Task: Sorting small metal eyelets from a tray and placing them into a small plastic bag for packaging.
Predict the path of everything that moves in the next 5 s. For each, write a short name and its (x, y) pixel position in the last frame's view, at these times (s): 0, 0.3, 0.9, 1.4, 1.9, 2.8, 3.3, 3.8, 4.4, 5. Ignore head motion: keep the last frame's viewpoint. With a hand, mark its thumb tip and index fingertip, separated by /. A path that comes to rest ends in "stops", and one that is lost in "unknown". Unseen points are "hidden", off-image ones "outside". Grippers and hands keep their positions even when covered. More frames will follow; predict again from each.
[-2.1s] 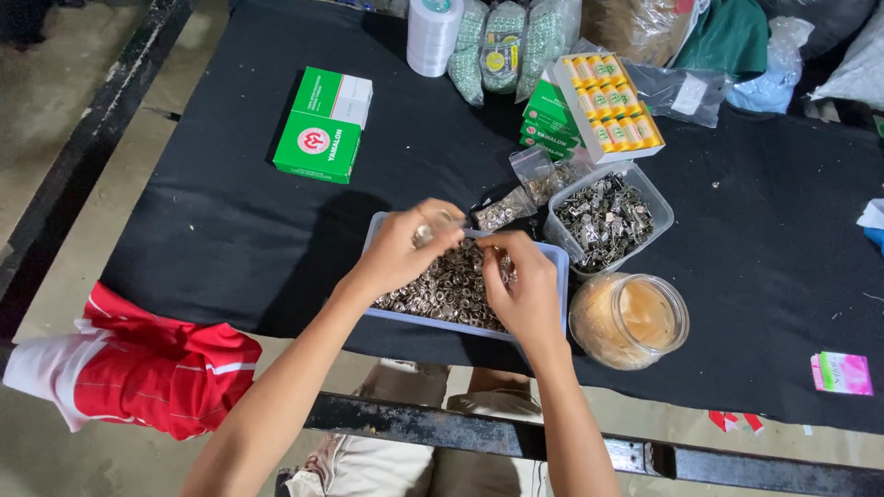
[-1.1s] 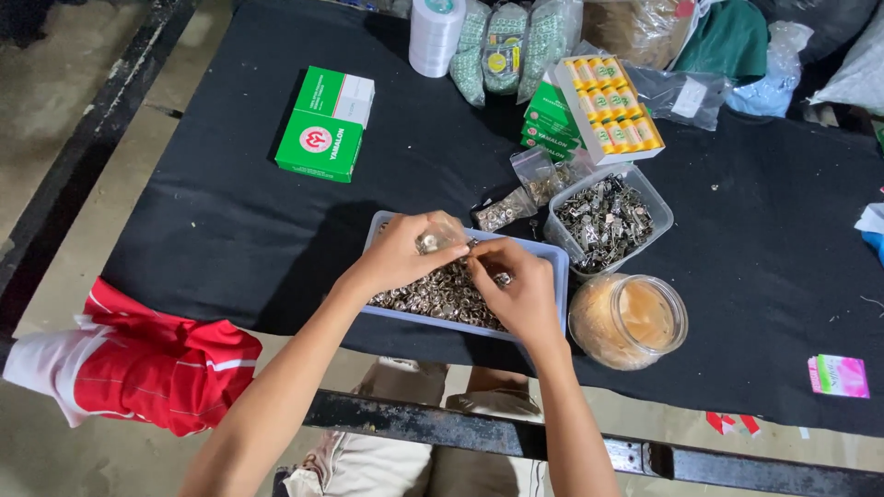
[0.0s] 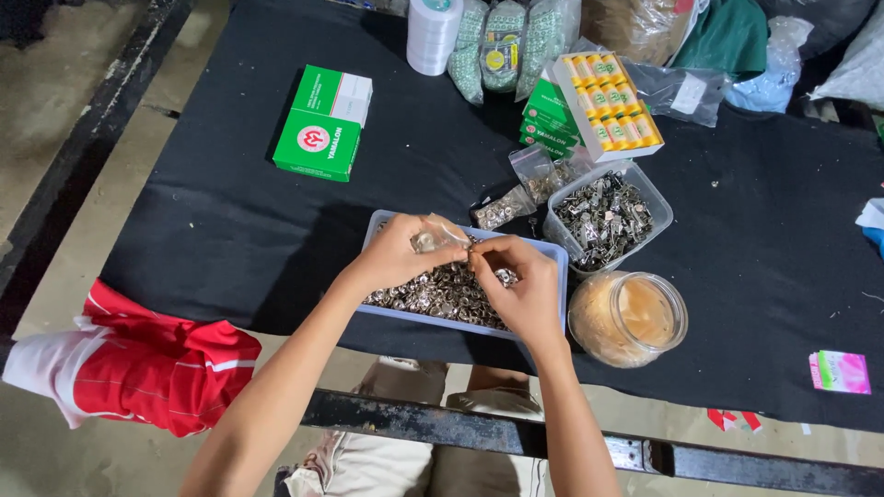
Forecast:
small clear zip bag of eyelets: (435, 237) (439, 241) (440, 241) (441, 242) (441, 247) (448, 253) (437, 233) stops
left hand: (466, 254)/(469, 239) (465, 257)/(472, 242) (463, 250)/(455, 233) (463, 257)/(460, 244) (463, 265)/(468, 249) (463, 267)/(472, 233) (454, 243)/(439, 224) (454, 243)/(455, 241) stops
right hand: (476, 256)/(473, 248) (471, 257)/(463, 245) (486, 264)/(479, 241) (471, 263)/(470, 248) (469, 262)/(467, 257) (475, 252)/(472, 242) (447, 293)/(465, 251) (455, 278)/(463, 248) (468, 270)/(465, 238) (470, 260)/(465, 254)

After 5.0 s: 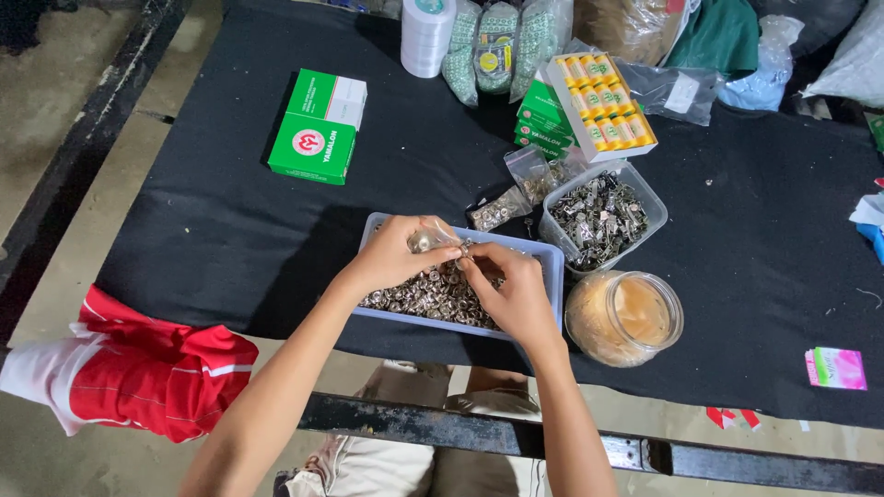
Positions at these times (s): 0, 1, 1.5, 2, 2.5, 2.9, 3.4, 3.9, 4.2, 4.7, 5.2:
small clear zip bag of eyelets: (431, 237) (431, 243) (433, 243) (438, 256) (437, 240) (432, 234) (433, 232) (434, 234) (435, 247) (433, 243) (430, 240)
left hand: (452, 254)/(456, 240) (455, 257)/(464, 245) (456, 256)/(463, 248) (450, 271)/(468, 251) (454, 245)/(446, 231) (453, 245)/(451, 251) (451, 238)/(440, 251) (457, 244)/(462, 241) (462, 268)/(463, 247) (461, 257)/(461, 241) (452, 249)/(447, 241)
right hand: (465, 261)/(460, 255) (468, 259)/(462, 249) (471, 254)/(465, 249) (465, 258)/(456, 253) (469, 263)/(470, 248) (444, 297)/(456, 252) (465, 268)/(464, 252) (476, 274)/(463, 241) (468, 267)/(462, 244) (470, 266)/(461, 242) (450, 284)/(455, 266)

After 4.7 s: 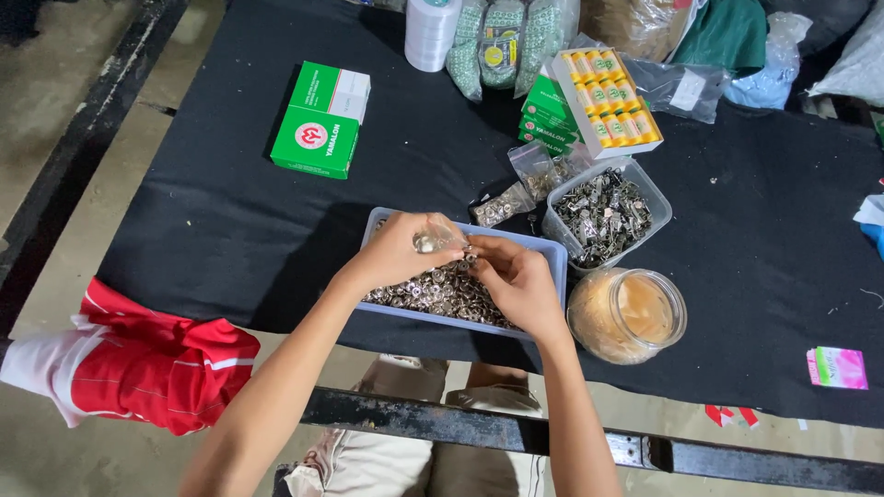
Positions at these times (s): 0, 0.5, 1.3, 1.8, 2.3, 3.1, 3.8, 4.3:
left hand: (464, 254)/(464, 238) (455, 245)/(450, 238) (456, 261)/(465, 237) (452, 243)/(441, 242) (445, 243)/(441, 241) (456, 261)/(461, 245) (458, 260)/(464, 244) (458, 259)/(468, 235)
right hand: (473, 263)/(465, 238) (453, 280)/(458, 263) (483, 250)/(479, 245) (451, 288)/(453, 270) (467, 268)/(457, 258) (474, 262)/(471, 253) (466, 266)/(466, 250) (479, 251)/(478, 243)

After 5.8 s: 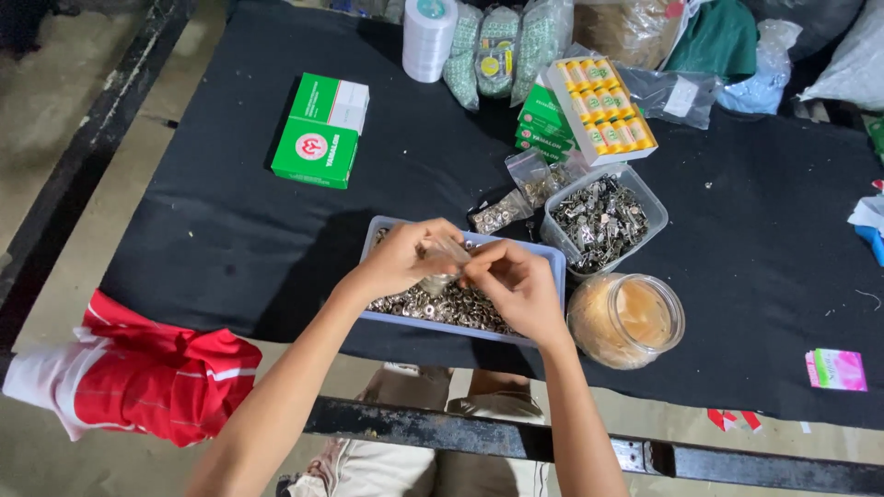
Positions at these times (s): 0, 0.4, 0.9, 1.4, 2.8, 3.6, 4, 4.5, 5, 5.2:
small clear zip bag of eyelets: (442, 265) (493, 198) (490, 195) (501, 204) stops
empty small clear zip bag: hidden hidden hidden hidden hidden hidden hidden (631, 302) (642, 316) (650, 322)
left hand: (464, 271)/(465, 247) (455, 240)/(460, 230) (461, 257)/(463, 258) (463, 288)/(459, 264) (456, 272)/(451, 268) (461, 274)/(452, 273) (459, 273)/(449, 274) (457, 270)/(447, 276) (462, 272)/(456, 268) (464, 275)/(463, 265)
right hand: (464, 270)/(465, 267) (522, 183)/(520, 186) (499, 190)/(502, 184) (556, 248)/(556, 237) (612, 328)/(604, 325) (607, 323)/(604, 316) (620, 306)/(616, 353) (633, 313)/(609, 311) (631, 298)/(636, 310) (625, 305)/(647, 304)

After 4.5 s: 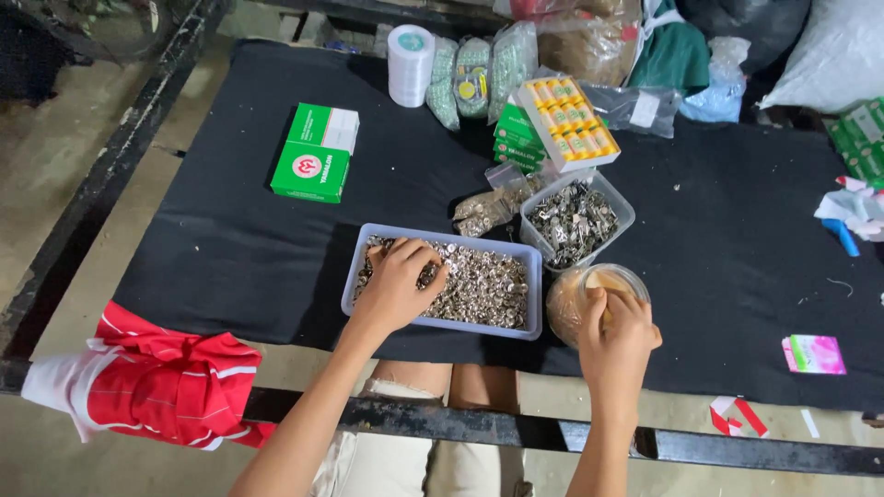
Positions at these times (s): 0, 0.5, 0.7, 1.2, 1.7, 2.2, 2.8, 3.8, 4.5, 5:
empty small clear zip bag: (604, 289) (612, 299) (619, 303) (644, 294) (481, 274) (448, 257) stops
left hand: (443, 269)/(434, 275) (447, 270)/(442, 267) (449, 271)/(448, 264) (448, 275)/(440, 280) (457, 279)/(466, 278) (440, 259)/(435, 261) (437, 260)/(434, 264) (437, 253)/(429, 261) stops
right hand: (605, 298)/(585, 299) (600, 283)/(606, 294) (596, 290)/(616, 288) (676, 297)/(684, 297) (500, 291)/(519, 264) (453, 268)/(458, 251) (466, 266)/(475, 248) (473, 265)/(473, 258) stops

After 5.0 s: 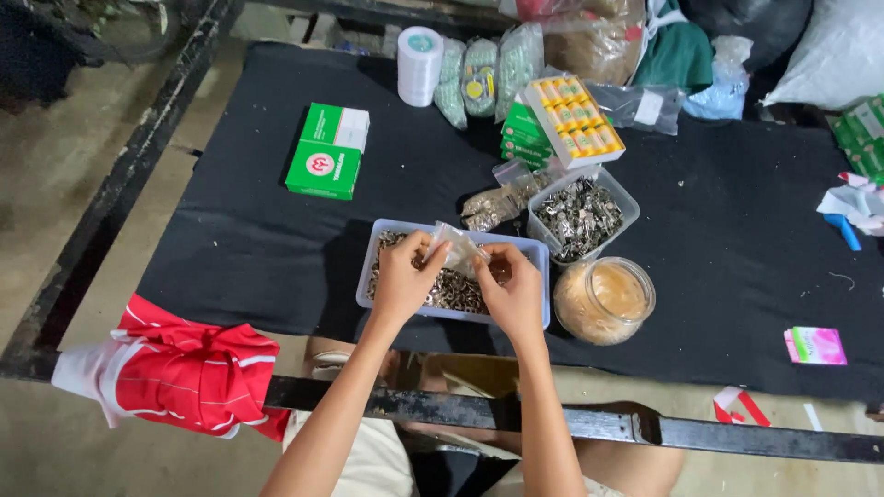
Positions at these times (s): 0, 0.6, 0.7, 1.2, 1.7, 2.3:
left hand: (445, 246)/(437, 257) (446, 241)/(450, 243) (436, 236)/(440, 237) (437, 243)/(438, 237) (440, 241)/(443, 240) (429, 239)/(429, 249)
right hand: (477, 258)/(479, 253) (481, 259)/(483, 256) (477, 257)/(481, 258) (490, 243)/(482, 255) (489, 245)/(482, 255) (481, 249)/(474, 259)

